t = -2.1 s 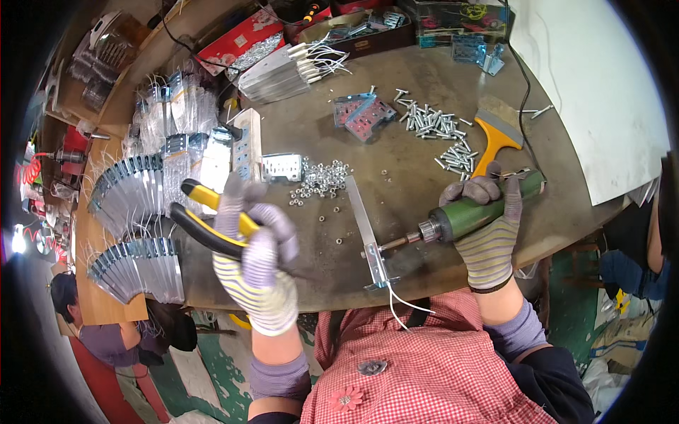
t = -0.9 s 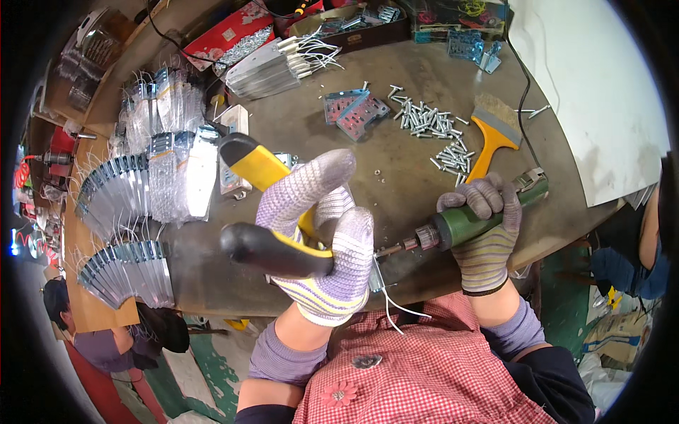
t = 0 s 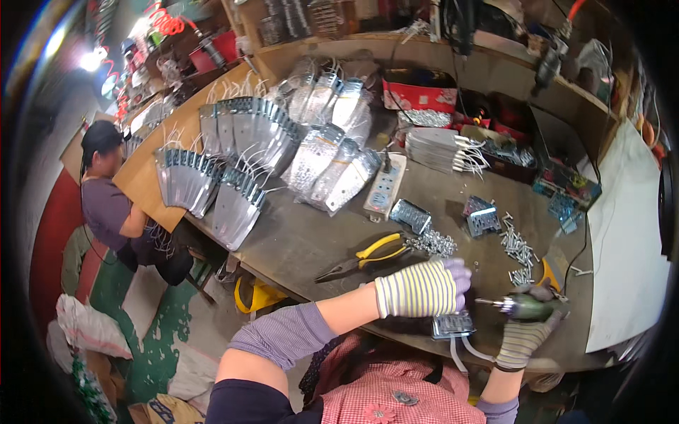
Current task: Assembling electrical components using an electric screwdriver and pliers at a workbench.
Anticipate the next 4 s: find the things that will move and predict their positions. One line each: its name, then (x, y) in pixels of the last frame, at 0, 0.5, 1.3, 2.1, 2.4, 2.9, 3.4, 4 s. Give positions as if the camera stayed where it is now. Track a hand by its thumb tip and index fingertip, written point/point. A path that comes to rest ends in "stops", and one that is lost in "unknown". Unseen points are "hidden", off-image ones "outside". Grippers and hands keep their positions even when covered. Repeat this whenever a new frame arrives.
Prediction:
green electric screwdriver: (527, 307) (583, 303) (572, 292) (573, 290) (571, 294) (568, 298) (568, 307) (568, 307)
wired metal heating plate with bracket: (451, 310) (230, 181) hidden hidden hidden hidden hidden hidden
stack of heating plates with brackets: (237, 210) (237, 210) (240, 206) (217, 191) (212, 185) stops
perforated blue metal bracket: (569, 220) (569, 220) (569, 220) (569, 220) (569, 220) (569, 220) (573, 225) (535, 268)
left hand: (455, 301)/(456, 292) (244, 172)/(217, 161) (246, 242)/(203, 221) (221, 219)/(189, 204) (216, 207)/(189, 187) (446, 183)/(457, 164) (438, 153)/(437, 126) (454, 172)/(436, 142)
right hand: (562, 305)/(550, 280) (582, 305)/(594, 289) (570, 313)/(586, 288) (572, 312)/(589, 289) (568, 312)/(586, 293) (559, 314)/(581, 293) (581, 232)/(581, 220) (546, 266)/(551, 237)

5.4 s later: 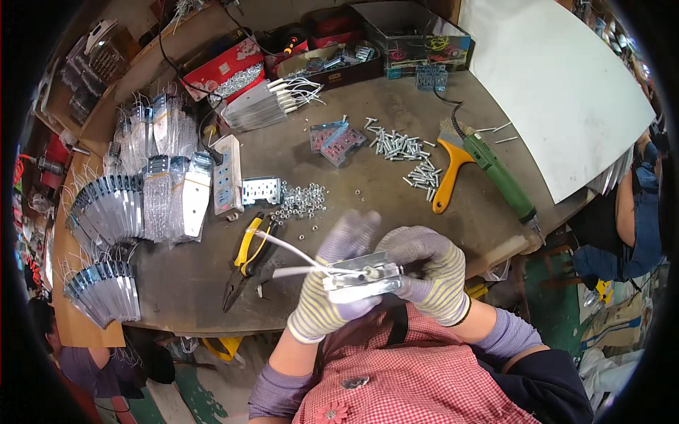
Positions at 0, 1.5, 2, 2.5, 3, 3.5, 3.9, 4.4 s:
green electric screwdriver: (501, 178) (501, 178) (526, 162) (468, 156) (447, 155) (486, 136) (502, 175) (502, 175)
metal heating plate with white wires: (359, 284) (368, 298) (376, 294) (372, 291) (376, 296) (379, 292) (373, 295) (376, 301)
perforated blue metal bracket: (361, 265) (379, 235) (402, 241) (409, 249) (408, 250) (404, 240) (402, 241) (392, 254)
left hand: (385, 304)/(345, 213) (357, 261)/(386, 272) (383, 255)/(395, 277) (365, 293)/(375, 260) (380, 271)/(384, 272) (385, 259)/(391, 278) (381, 261)/(390, 279) (377, 271)/(387, 272)
right hand: (390, 288)/(389, 258) (443, 208)/(454, 177) (563, 140)/(509, 118) (466, 150)/(409, 127) (437, 179)/(370, 151) (478, 130)/(490, 95) (456, 201)/(466, 179) (406, 252)/(406, 232)

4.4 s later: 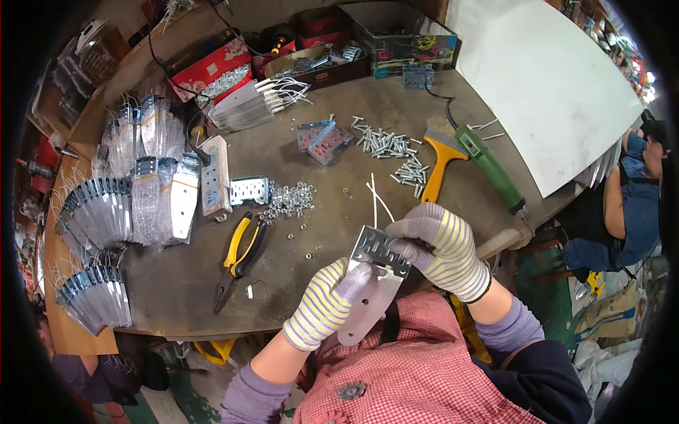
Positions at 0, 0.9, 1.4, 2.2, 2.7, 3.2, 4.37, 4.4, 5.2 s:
green electric screwdriver: (492, 172) (492, 172) (492, 172) (492, 172) (492, 172) (492, 172) (488, 162) (487, 160) (438, 216)
metal heating plate with white wires: (367, 299) (338, 292) (341, 290) (345, 293) (354, 305) (356, 297) (353, 297) (351, 295) (336, 286)
perforated blue metal bracket: (382, 251) (324, 241) (325, 239) (319, 243) (327, 239) (330, 236) (356, 247) (354, 244) (326, 244)
left hand: (368, 268)/(377, 270) (309, 262)/(339, 259) (312, 262)/(337, 259) (324, 264)/(343, 260) (347, 274)/(351, 270) (339, 265)/(350, 265) (336, 252)/(355, 264) (334, 249)/(353, 264) (330, 264)/(304, 219)
right hand: (396, 249)/(395, 229) (397, 165)/(391, 158) (364, 250)/(360, 237) (338, 256)/(317, 236) (332, 283)/(308, 263) (338, 267)/(325, 256) (490, 186)/(503, 159) (488, 183)/(500, 156) (471, 185)/(455, 177)

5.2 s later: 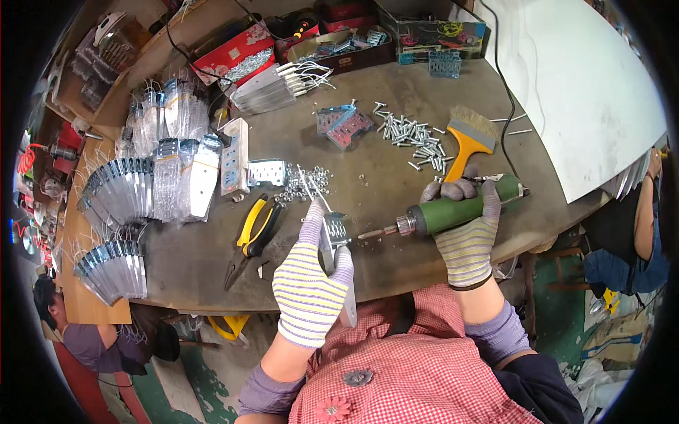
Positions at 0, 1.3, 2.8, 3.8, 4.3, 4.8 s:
yellow and black needle-nose pliers: (249, 238) (249, 238) (249, 238) (263, 205) (271, 192) (274, 187)
green electric screwdriver: (456, 211) (449, 213) (443, 212) stops
left hand: (339, 251)/(315, 204) (353, 248)/(335, 203) (332, 254)/(322, 241) (316, 207)/(250, 131) (310, 189)/(289, 143) (322, 194)/(310, 156)
right hand: (491, 182)/(475, 171) (485, 184)/(475, 175) (479, 179)/(463, 165) (479, 180)/(461, 164) (468, 182)/(462, 174) (466, 179)/(465, 186)

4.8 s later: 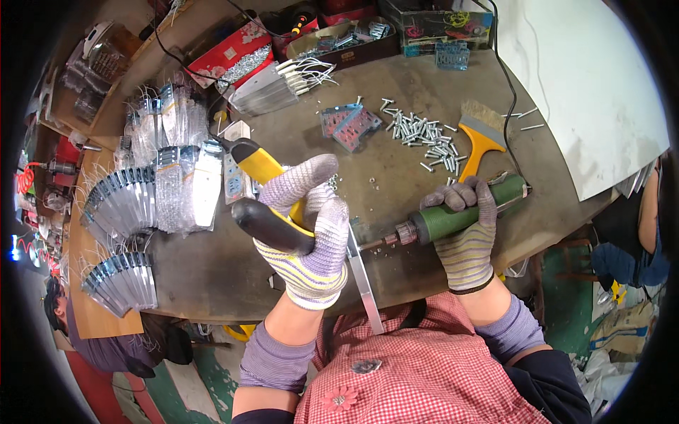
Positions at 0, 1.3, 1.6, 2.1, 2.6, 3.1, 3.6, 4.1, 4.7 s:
yellow and black needle-nose pliers: (281, 207) (248, 244) (248, 244) (248, 244) (248, 244) (248, 244) (248, 244) (254, 230) (291, 258)
green electric screwdriver: (456, 216) (460, 247) (471, 218) stops
metal heating plate with white wires: (363, 283) (347, 295) (358, 246) (363, 233) (367, 234) (366, 232) (363, 234) stops
perforated blue metal bracket: (351, 240) (339, 259) (356, 295) (376, 276) (380, 276) (380, 272) (377, 273) stops
left hand: (333, 208)/(319, 167) (313, 250)/(330, 231) (346, 296)/(329, 250) (370, 294)/(357, 240) (374, 294)/(362, 239) (340, 255)/(341, 247) (362, 267)/(355, 259) (263, 237)/(245, 224) (344, 260)/(267, 174)
right hand: (481, 181)/(480, 189) (511, 238)/(492, 184) (512, 195)/(502, 174) (512, 197)/(502, 180) (512, 196)/(499, 173) (512, 197)/(500, 171) (510, 197)/(500, 180) (511, 196)/(496, 170) (506, 195)/(493, 172)

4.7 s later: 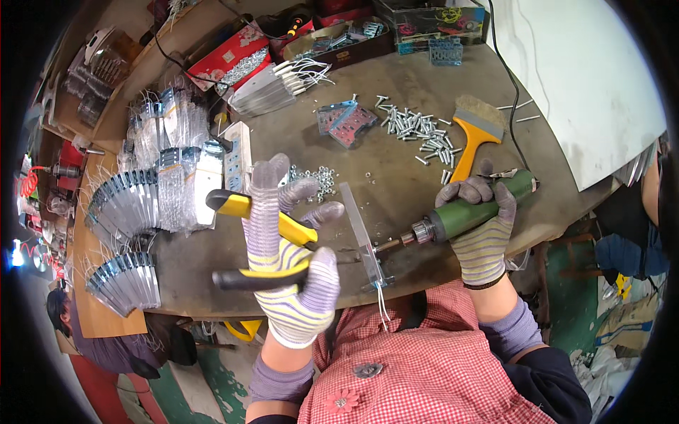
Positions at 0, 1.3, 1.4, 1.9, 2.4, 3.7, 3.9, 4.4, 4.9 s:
yellow and black needle-nose pliers: (284, 246) (291, 202) (264, 201) (259, 243) stops
green electric screwdriver: (467, 212) (468, 214) (472, 212) (468, 210) (538, 158) (519, 160) (526, 159) (528, 163) (531, 168)
metal heating plate with white wires: (358, 228) (363, 230) (365, 227) (381, 233) (180, 259) hidden hidden hidden hidden
perforated blue metal bracket: (372, 267) (376, 267) (378, 265) (391, 260) (156, 252) hidden hidden hidden hidden
metal heating plate with white wires: hidden hidden hidden hidden hidden hidden (268, 84) (268, 89) (258, 94)
left hand: (336, 247)/(262, 166) (338, 194)/(325, 141) (304, 194)/(290, 158) (363, 229)/(372, 206) (169, 266)/(177, 244) (262, 112)/(247, 89) (275, 96)/(247, 79) (277, 97)/(259, 84) (280, 103)/(249, 87)
right hand: (502, 185)/(488, 163) (502, 181)/(490, 172) (505, 181)/(492, 171) (503, 171)/(493, 169) (566, 140)/(540, 128) (526, 185)/(537, 145) (532, 180)/(542, 142) (432, 48)/(427, 42) (438, 47)/(433, 41)

